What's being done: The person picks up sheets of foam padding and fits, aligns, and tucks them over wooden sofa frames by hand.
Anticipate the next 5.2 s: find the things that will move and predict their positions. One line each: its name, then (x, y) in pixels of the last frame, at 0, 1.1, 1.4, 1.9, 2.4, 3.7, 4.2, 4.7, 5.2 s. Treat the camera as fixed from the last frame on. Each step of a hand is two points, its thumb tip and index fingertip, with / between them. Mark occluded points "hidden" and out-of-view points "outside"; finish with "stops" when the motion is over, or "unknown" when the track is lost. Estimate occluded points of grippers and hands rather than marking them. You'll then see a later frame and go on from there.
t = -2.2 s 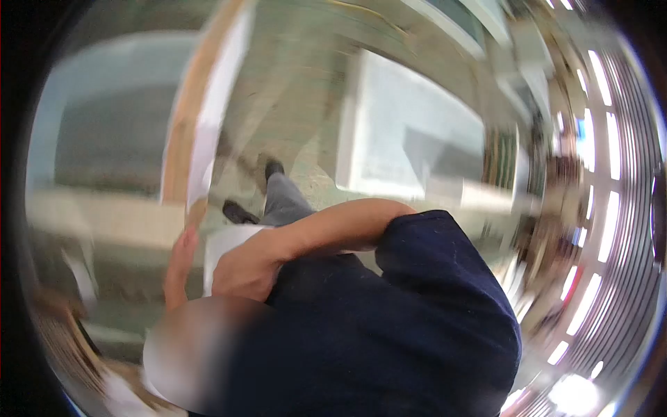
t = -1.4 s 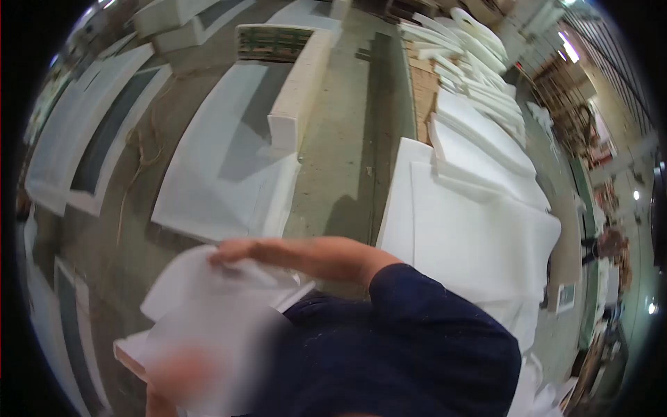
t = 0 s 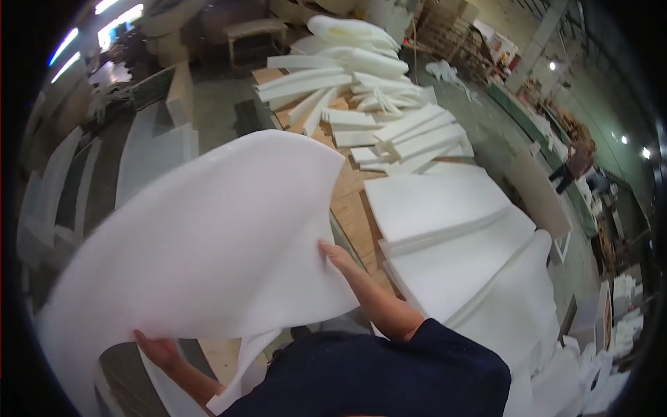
white foam sheet: (203, 245) (172, 100) (181, 72) (185, 46) (186, 36) (161, 34) (157, 39) (147, 55) (146, 74)
white foam sheet: (245, 365) (177, 121) (181, 94) (189, 65) (190, 47) (185, 38) (181, 34) (171, 39) (161, 47)
left hand: (134, 331)/(134, 311) (136, 120)/(138, 121) (150, 91)/(152, 92) (165, 65)/(166, 66) (172, 45)/(173, 46) (170, 37)/(168, 40) (175, 35)/(173, 37) (163, 47)/(163, 49) (160, 62)/(161, 63)
right hand: (321, 239)/(311, 247) (222, 77)/(223, 86) (221, 65)/(220, 71) (211, 38)/(211, 40) (213, 31)/(213, 34) (153, 30)/(152, 31) (143, 42)/(141, 44) (130, 63)/(129, 65) (129, 86)/(129, 87)

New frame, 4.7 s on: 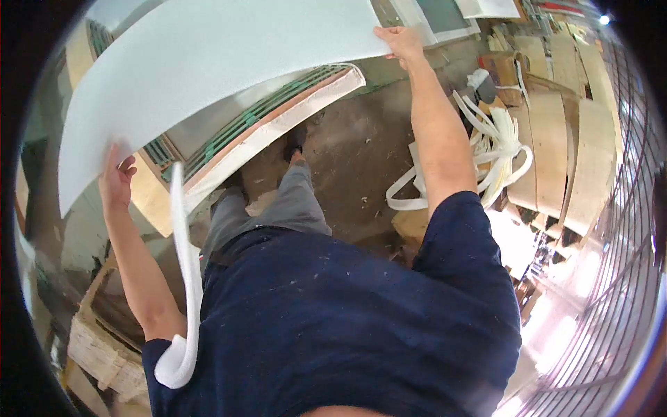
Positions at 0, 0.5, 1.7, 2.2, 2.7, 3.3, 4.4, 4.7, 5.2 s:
white foam sheet: (208, 63) (244, 66) (254, 98) (241, 114) (228, 123) (223, 132) (277, 101) (290, 94) (299, 103)
white foam sheet: (188, 276) (269, 233) (302, 221) (277, 243) (246, 271) (233, 276) (312, 156) (324, 105) (321, 128)
left hand: (115, 147)/(119, 142) (187, 122)/(187, 128) (211, 130)/(211, 138) (196, 148)/(199, 156) (168, 178)/(174, 183) (169, 189)/(173, 193) (308, 78)/(299, 82) (333, 62)/(321, 63) (309, 71)/(298, 73)
right hand: (375, 29)/(378, 34) (343, 46)/(348, 50) (301, 80)/(310, 72) (259, 113)/(269, 99) (216, 146)/(222, 133) (187, 172)/(177, 172) (324, 49)/(333, 53) (311, 59)/(318, 63) (317, 63)/(315, 59)

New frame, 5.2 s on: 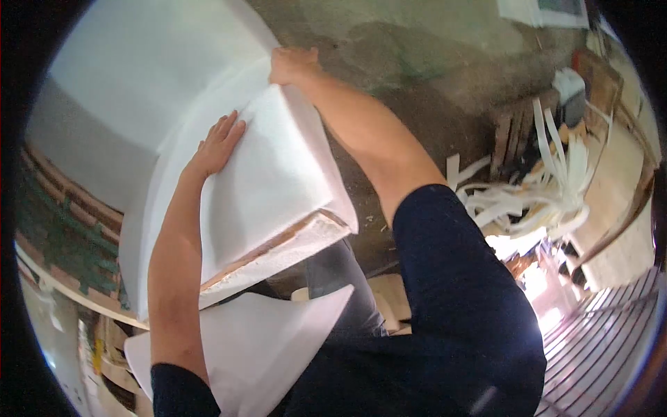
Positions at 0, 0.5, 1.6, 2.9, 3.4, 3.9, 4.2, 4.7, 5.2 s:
white foam sheet: (238, 188) (211, 199) (147, 280) (170, 260) (167, 258) (155, 290) stops
white foam sheet: (250, 349) (251, 333) (194, 355) hidden hidden hidden outside outside (163, 406)
left hand: (241, 125)/(231, 113) (220, 116)/(216, 110) (141, 268)/(135, 262) unknown
right hand: (272, 76)/(273, 58) (234, 101)/(239, 90) (129, 249)/(128, 241) (150, 219)/(151, 209) (163, 192)/(176, 175) (151, 219)/(162, 197) outside/(152, 412) outside outside

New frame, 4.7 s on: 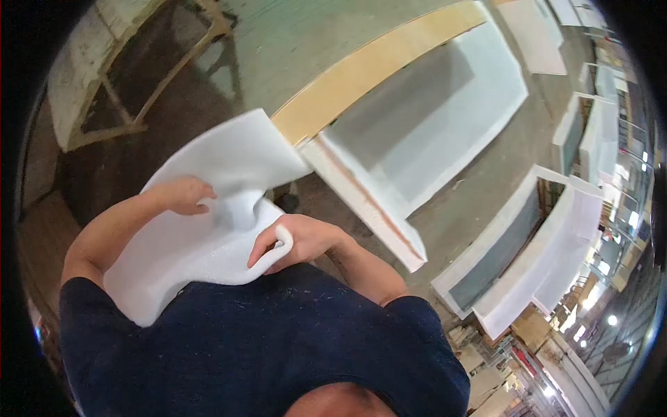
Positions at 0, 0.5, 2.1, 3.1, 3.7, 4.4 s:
white foam sheet: (214, 219) (170, 75) hidden hidden (568, 5) (562, 35)
left hand: (202, 212)/(211, 201) (110, 116)/(120, 111) unknown
right hand: (269, 276)/(252, 265) (153, 68)/(158, 64) unknown

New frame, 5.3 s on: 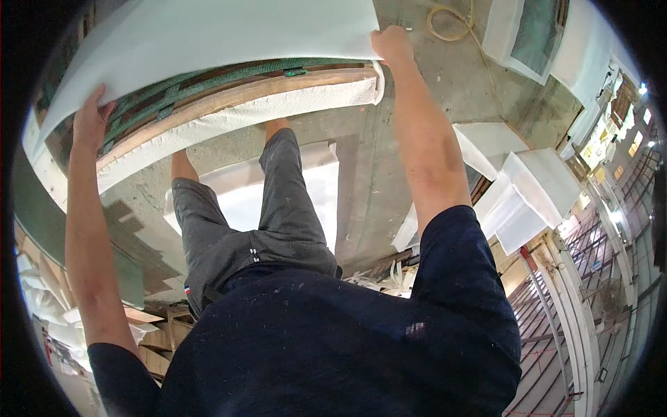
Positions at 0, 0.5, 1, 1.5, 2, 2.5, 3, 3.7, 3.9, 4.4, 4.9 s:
white foam sheet: (214, 33) (207, 57) (191, 72) (134, 104) (122, 113) (126, 116) (160, 94) (258, 64) (274, 61) (267, 73) (259, 91)
left hand: (101, 86)/(102, 84) (119, 99)/(121, 96) (120, 103)/(123, 106) (62, 160)/(69, 162) (68, 178)/(71, 185) (69, 186)/(70, 192) (131, 139)/(131, 123) (320, 48)/(309, 32) unknown
right hand: (377, 34)/(382, 43) (339, 41)/(362, 31) (234, 79)/(267, 55) (136, 130)/(151, 89) (101, 157)/(93, 151) (96, 152)/(98, 136) (238, 90)/(243, 73) (328, 9)/(333, 19) (320, 0)/(321, 3) (309, 18)/(306, 9) (301, 25)/(308, 27)

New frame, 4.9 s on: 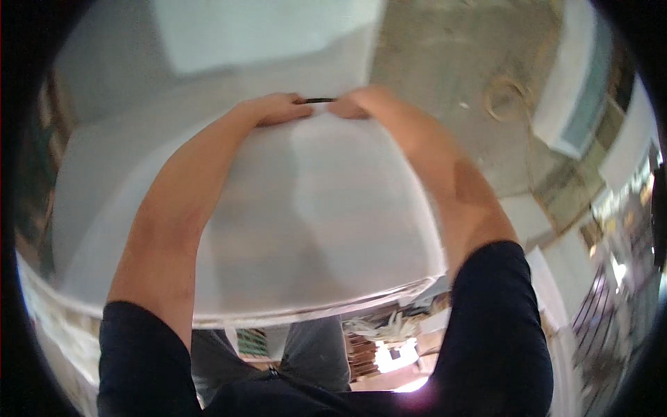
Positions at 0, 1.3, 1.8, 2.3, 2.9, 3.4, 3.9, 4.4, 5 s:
white foam sheet: (266, 208) (108, 241) (128, 229) (132, 226) (166, 218) stops
left hand: (307, 111)/(297, 107) (129, 346)/(120, 338) (133, 318)/(127, 306) (136, 318)/(130, 306) (143, 314)/(135, 302) (151, 317)/(146, 307) (167, 333)/(158, 317) (113, 364)/(111, 347) (111, 373)/(113, 369)
right hand: (332, 108)/(342, 107) (74, 192)/(79, 176) (93, 168)/(99, 160) (113, 154)/(128, 138) (184, 120)/(201, 113) (135, 159)/(155, 154) (364, 228)/(384, 196) (95, 399)/(91, 375) (144, 412)/(152, 397)

